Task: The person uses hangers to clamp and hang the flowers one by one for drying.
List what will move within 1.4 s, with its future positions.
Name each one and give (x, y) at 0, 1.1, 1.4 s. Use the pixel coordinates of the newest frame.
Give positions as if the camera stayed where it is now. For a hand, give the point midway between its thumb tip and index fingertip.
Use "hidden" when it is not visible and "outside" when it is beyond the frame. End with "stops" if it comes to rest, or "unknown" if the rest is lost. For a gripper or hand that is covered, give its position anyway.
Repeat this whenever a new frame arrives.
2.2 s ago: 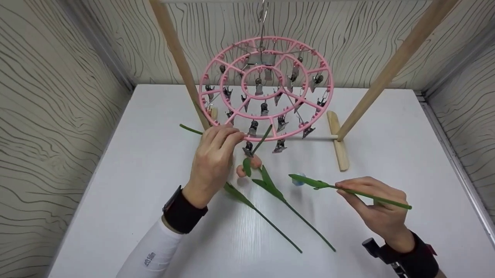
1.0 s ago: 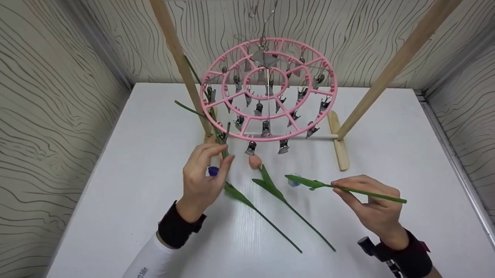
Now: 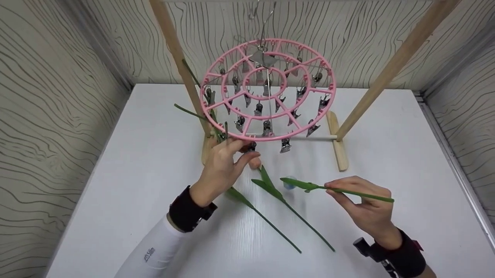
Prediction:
light blue tulip: (320, 187) (300, 175) (285, 172)
right hand: (336, 196) (312, 180) (298, 174)

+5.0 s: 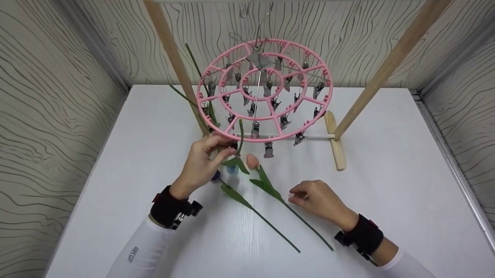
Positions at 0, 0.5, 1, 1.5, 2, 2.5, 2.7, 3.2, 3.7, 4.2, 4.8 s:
light blue tulip: hidden (232, 151) (236, 151) (243, 154) (243, 153) (254, 153) stops
peach pink tulip: (283, 202) (283, 201) (287, 201) (293, 198) (304, 187) (310, 183) (310, 184) (311, 181) (308, 182) (303, 182) (298, 173)

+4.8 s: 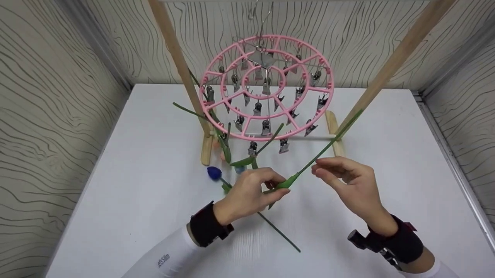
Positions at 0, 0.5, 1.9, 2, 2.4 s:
peach pink tulip: (299, 173) (306, 173) (318, 169) stops
left hand: (294, 196) (297, 193) (270, 147) (267, 147) (255, 147)
right hand: (324, 175) (328, 166) (338, 164) stops

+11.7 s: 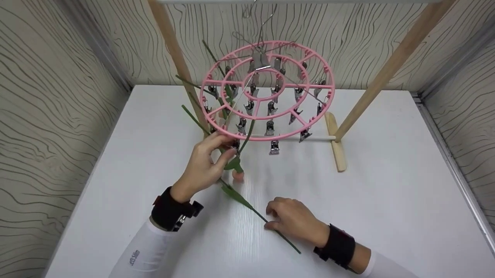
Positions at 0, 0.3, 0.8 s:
dark blue tulip: hidden (256, 207) (266, 201)

